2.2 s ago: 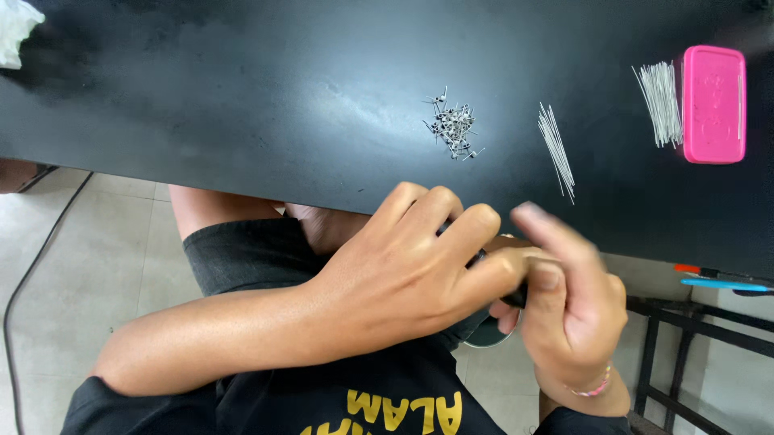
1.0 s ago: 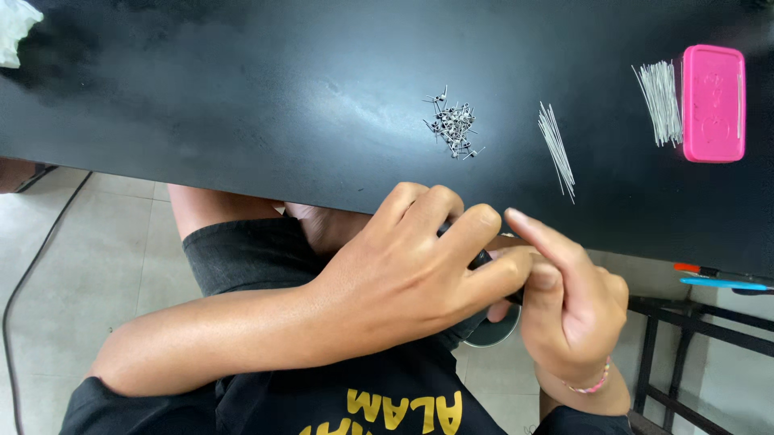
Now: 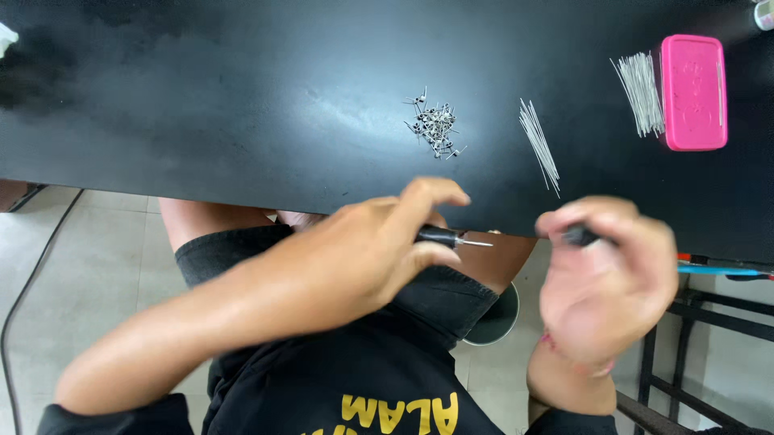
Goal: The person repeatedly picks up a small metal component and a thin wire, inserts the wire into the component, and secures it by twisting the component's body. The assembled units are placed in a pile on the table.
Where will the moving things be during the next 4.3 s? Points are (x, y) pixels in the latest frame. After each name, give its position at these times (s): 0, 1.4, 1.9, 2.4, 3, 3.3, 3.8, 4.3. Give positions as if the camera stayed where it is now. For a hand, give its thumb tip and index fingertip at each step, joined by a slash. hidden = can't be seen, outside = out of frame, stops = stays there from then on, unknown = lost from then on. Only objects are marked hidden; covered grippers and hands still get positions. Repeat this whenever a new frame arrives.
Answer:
black-handled tool with metal pin: (435, 236) (470, 254) (474, 286) (473, 281) (469, 246) (465, 248) (443, 242) (429, 214)
short black twisting handle: (582, 236) (526, 294) hidden hidden (539, 250) (538, 253) (512, 254) (506, 251)
thin silver wire: hidden (520, 270) (528, 307) (519, 296) (519, 202) (513, 205) (490, 195) (480, 289)
small metal component: hidden (493, 267) (489, 298) (490, 291) hidden hidden hidden hidden
left hand: (459, 262)/(467, 189) (456, 251)/(460, 236) (459, 270)/(466, 263) (471, 288)/(519, 289) (482, 263)/(501, 235) (475, 259)/(496, 239) (481, 265)/(499, 239) (478, 225)/(478, 231)
right hand: (585, 235)/(581, 219) (563, 266)/(563, 273) (554, 309)/(537, 307) (539, 300)/(529, 294) (520, 269)/(558, 234) (546, 266)/(550, 248) (492, 264)/(525, 230) (570, 294)/(470, 244)

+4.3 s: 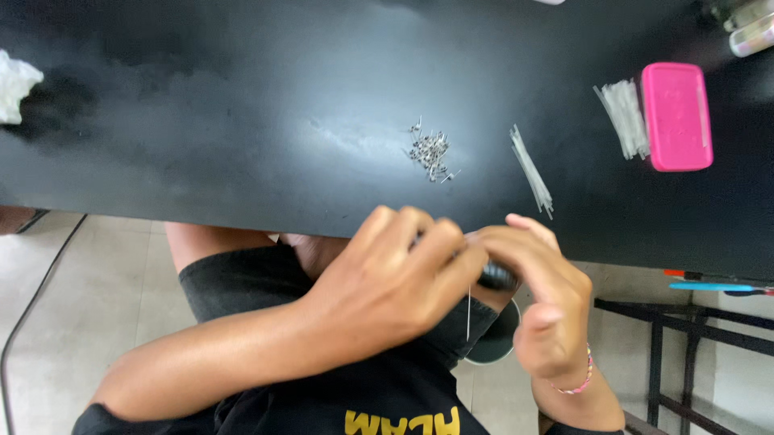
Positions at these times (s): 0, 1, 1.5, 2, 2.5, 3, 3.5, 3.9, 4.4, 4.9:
black-handled tool with metal pin: (421, 242) (441, 263) (444, 262) (439, 262) (438, 263) (416, 251) (435, 263) (437, 261) (423, 255) (410, 267)
short black twisting handle: (493, 275) (495, 311) (492, 287) (494, 306) (493, 300) (492, 294) (483, 291) (476, 289) (494, 305) (505, 296)
left hand: (466, 252)/(466, 257) (483, 269)/(453, 283) (466, 267)/(469, 263) (472, 256)/(450, 283) (459, 262)/(446, 295) (453, 257)/(434, 286) (476, 261)/(464, 263) (456, 256)/(450, 266) (474, 273)/(456, 278) (483, 308)/(479, 292)
right hand: (549, 316)/(462, 268) (517, 274)/(489, 250) (496, 334)/(486, 248) (519, 273)/(501, 234) (509, 306)/(468, 239) (521, 276)/(534, 231) (489, 294)/(486, 227) (467, 296)/(480, 289) (519, 281)/(487, 248) (545, 256)/(456, 229)

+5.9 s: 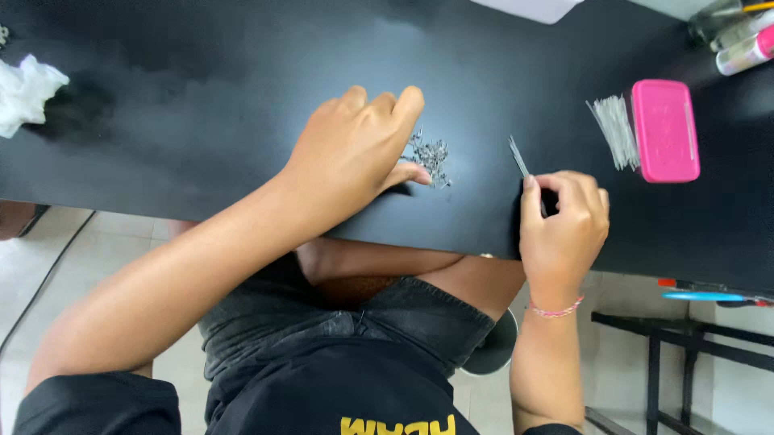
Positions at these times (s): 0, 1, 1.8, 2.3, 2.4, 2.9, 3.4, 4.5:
black-handled tool with metal pin: hidden (436, 247) (438, 288) (442, 248) (445, 260) (447, 268) (446, 273) hidden
short black twisting handle: (548, 201) hidden hidden (513, 234) (526, 264) (505, 279) (490, 283) (483, 279)
thin silver wire: hidden (491, 268) (491, 318) (481, 209) (485, 220) (482, 227) hidden hidden
small metal component: hidden (460, 258) (466, 312) (455, 248) (460, 259) (460, 267) hidden hidden
left hand: (419, 187)/(393, 128) (436, 249)/(433, 236) (452, 302)/(458, 292) (444, 260)/(468, 236) (450, 271)/(476, 246) (456, 275)/(473, 260) (461, 265)/(458, 261) (456, 261)/(447, 275)
right hand: (524, 178)/(536, 179) (532, 284)/(521, 284) (509, 330)/(509, 322) (520, 247)/(519, 233) (529, 268)/(521, 240) (510, 284)/(506, 275) (500, 270)/(494, 269) (482, 283)/(522, 241)

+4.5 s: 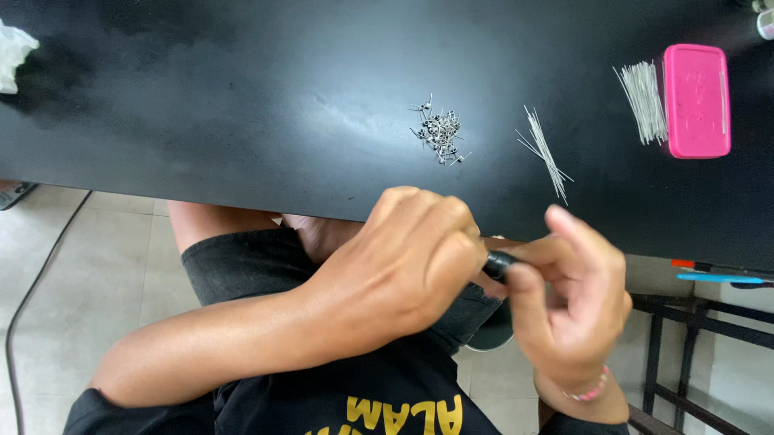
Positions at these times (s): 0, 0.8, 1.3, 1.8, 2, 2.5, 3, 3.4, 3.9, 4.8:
black-handled tool with metal pin: hidden (438, 246) (430, 238) (448, 251) (455, 258) (434, 237) (450, 252) (447, 244) (446, 246) (435, 244)
short black twisting handle: (501, 267) (510, 294) (506, 288) (512, 291) (515, 292) (509, 293) (508, 296) (488, 269) (501, 290) (592, 239)
left hand: (474, 250)/(464, 266) (496, 261)/(465, 273) (473, 259)/(446, 279) (473, 243)/(487, 246) (475, 249)/(481, 258) (476, 247)/(454, 279) (489, 256)/(494, 250) (457, 248)/(484, 246) (489, 255)/(471, 264) (451, 260)/(467, 186)
right hand: (499, 272)/(546, 226) (535, 283)/(495, 215) (539, 271)/(550, 217) (510, 278)/(504, 225) (545, 319)/(498, 232) (540, 263)/(536, 207) (524, 289)/(500, 208) (491, 293)/(506, 255) (531, 263)/(498, 224) (585, 245)/(609, 222)

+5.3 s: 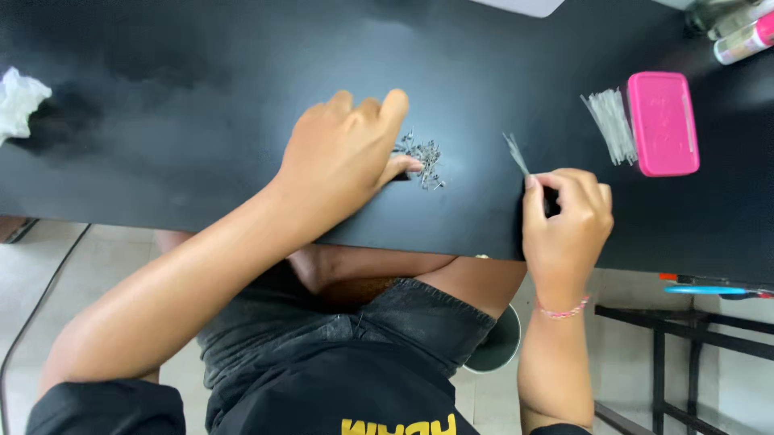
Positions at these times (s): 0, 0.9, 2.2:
black-handled tool with metal pin: (400, 173) (442, 217) (472, 328)
thin silver wire: hidden (495, 246) (506, 343)
small metal component: hidden (473, 209) (493, 341)
left hand: (418, 174)/(376, 136) (461, 239)/(475, 216) (476, 351)/(517, 352)
right hand: (531, 177)/(533, 183) (526, 266)/(522, 260) (525, 350)/(522, 341)

